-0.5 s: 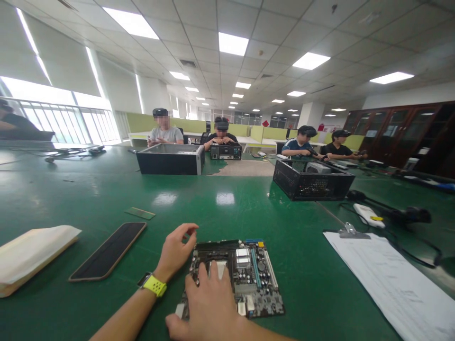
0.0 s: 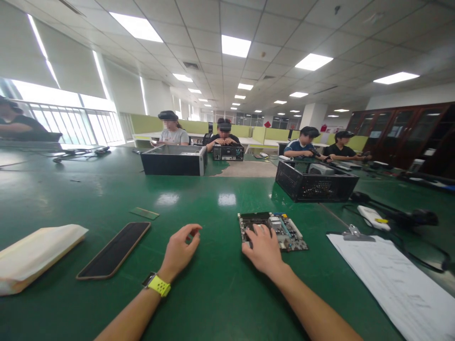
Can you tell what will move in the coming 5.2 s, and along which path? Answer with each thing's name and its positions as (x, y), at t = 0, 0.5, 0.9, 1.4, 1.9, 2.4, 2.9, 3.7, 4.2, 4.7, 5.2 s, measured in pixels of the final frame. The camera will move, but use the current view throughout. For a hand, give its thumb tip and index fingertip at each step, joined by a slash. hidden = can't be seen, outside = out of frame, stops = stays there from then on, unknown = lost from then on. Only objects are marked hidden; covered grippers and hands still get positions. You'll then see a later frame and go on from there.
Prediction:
black computer motherboard: (271, 230) (279, 221) (266, 236) (241, 265) (237, 280) (237, 281) (238, 280) (285, 221) (289, 219) (244, 264) (241, 265)
left hand: (200, 234)/(202, 230) (201, 235)/(204, 232) (204, 238)/(208, 233) (210, 245)/(214, 230) (207, 248)/(211, 245) (205, 247)/(209, 246) (200, 234)/(202, 234) (200, 234)/(203, 233) (203, 235)/(205, 234) (206, 238)/(208, 232) (212, 249)/(216, 227)
right hand: (245, 244)/(245, 233) (260, 231)/(262, 234) (233, 262)/(241, 260) (247, 230)/(245, 222) (246, 243)/(242, 242) (246, 245)/(241, 245) (196, 287)/(210, 265) (262, 230)/(259, 223) (263, 227)/(265, 226) (209, 289)/(209, 259) (241, 242)/(242, 232)

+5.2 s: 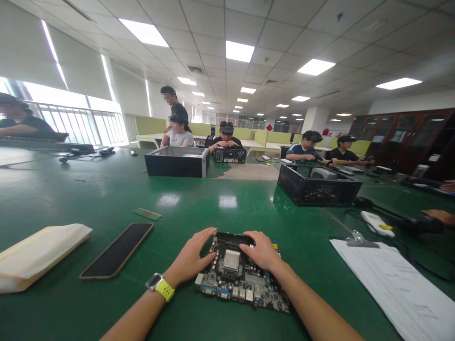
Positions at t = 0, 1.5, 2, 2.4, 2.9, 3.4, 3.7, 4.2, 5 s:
black computer motherboard: (242, 269) (234, 286) (236, 283) (250, 255) (278, 214) (273, 223) (245, 265) (240, 271) (239, 284)
left hand: (214, 252)/(218, 230) (210, 250)/(214, 246) (211, 242)/(212, 236) (211, 242)/(212, 238) (209, 242)/(211, 237) (212, 242)/(213, 237) (217, 253)/(219, 235) (217, 257)/(220, 238) (214, 249)/(216, 248)
right hand: (242, 245)/(243, 235) (236, 250)/(232, 243) outside/(182, 329) (222, 301)/(217, 291) (265, 229)/(263, 222) (254, 242)/(254, 240) (198, 317)/(212, 293) (242, 242)/(240, 235) (247, 247)/(241, 247)

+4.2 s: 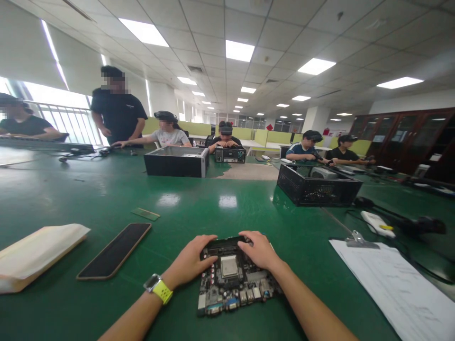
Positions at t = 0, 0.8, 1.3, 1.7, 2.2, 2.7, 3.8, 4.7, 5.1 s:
black computer motherboard: (238, 272) (237, 285) stops
left hand: (215, 257)/(218, 238) (212, 249)/(215, 249) (212, 247)/(214, 250) (211, 244)/(213, 249) (207, 246)/(210, 249) (207, 248)/(210, 251) (207, 250)/(210, 251) (206, 249)/(208, 251) (205, 247)/(209, 243)
right hand: (241, 243)/(239, 235) (246, 248)/(240, 247) (246, 246)/(240, 247) (246, 245)/(240, 246) (247, 243)/(240, 245) (248, 244)/(240, 246) (247, 247)/(242, 247) (245, 246)/(241, 246) (239, 246)/(238, 240)

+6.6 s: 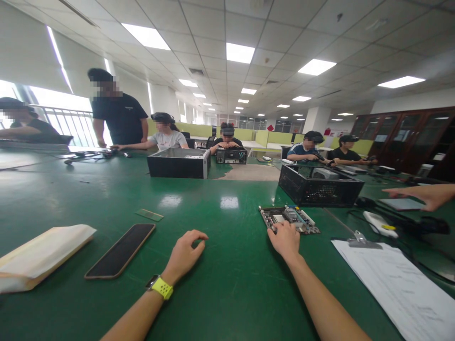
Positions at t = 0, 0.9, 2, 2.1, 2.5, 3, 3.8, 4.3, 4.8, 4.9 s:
black computer motherboard: (288, 220) (247, 263) (242, 281) (241, 281) (241, 281) (242, 281) (240, 282) (246, 270) (275, 223) (276, 219)
left hand: (203, 242)/(208, 240) (214, 252)/(216, 233) (211, 246)/(215, 246) (211, 245)/(215, 246) (210, 246)/(214, 247) (211, 245)/(213, 246) (211, 248)/(215, 242) (210, 243)/(211, 239) stops
right hand: (270, 229)/(274, 227) (235, 250)/(233, 241) (249, 245)/(245, 245) (249, 245)/(246, 246) (249, 246)/(246, 246) (247, 245)/(244, 246) (225, 267)/(223, 253) (208, 327)/(208, 322) (266, 238)/(263, 235) (269, 234)/(267, 232)

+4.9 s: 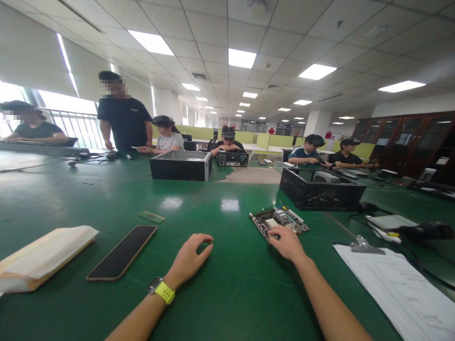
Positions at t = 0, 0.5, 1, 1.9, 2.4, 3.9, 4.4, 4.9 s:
black computer motherboard: (278, 223) (275, 232) (253, 265) (248, 301) (247, 298) (288, 242) (286, 236) (285, 237)
left hand: (212, 246)/(214, 242) (212, 246)/(215, 243) (215, 248)/(217, 237) (217, 259)/(215, 260) (215, 262)/(215, 261) (214, 247)/(216, 246) stops
right hand: (271, 238)/(268, 235) (252, 247)/(256, 256) (251, 243)/(253, 230) (242, 258)/(244, 256) outside/(196, 323) (254, 250)/(252, 248) (260, 244)/(258, 232) (272, 235)/(280, 219)

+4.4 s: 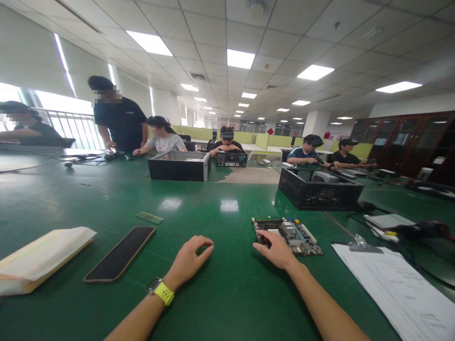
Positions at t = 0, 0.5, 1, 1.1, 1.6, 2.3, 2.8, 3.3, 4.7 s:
black computer motherboard: (285, 236) (284, 236) (284, 237) (280, 242) (259, 265) (248, 282) stops
left hand: (213, 247)/(214, 247) (213, 247)/(215, 247) (214, 248)/(216, 247) (215, 248)/(216, 247) (231, 271)/(236, 243) (222, 256)/(225, 246) (221, 251)/(221, 252) stops
right hand: (259, 243)/(257, 232) (271, 234)/(279, 218) (264, 242)/(269, 227) (259, 246)/(264, 232) (257, 236)/(261, 223) (248, 252)/(253, 245) (252, 244)/(248, 244) stops

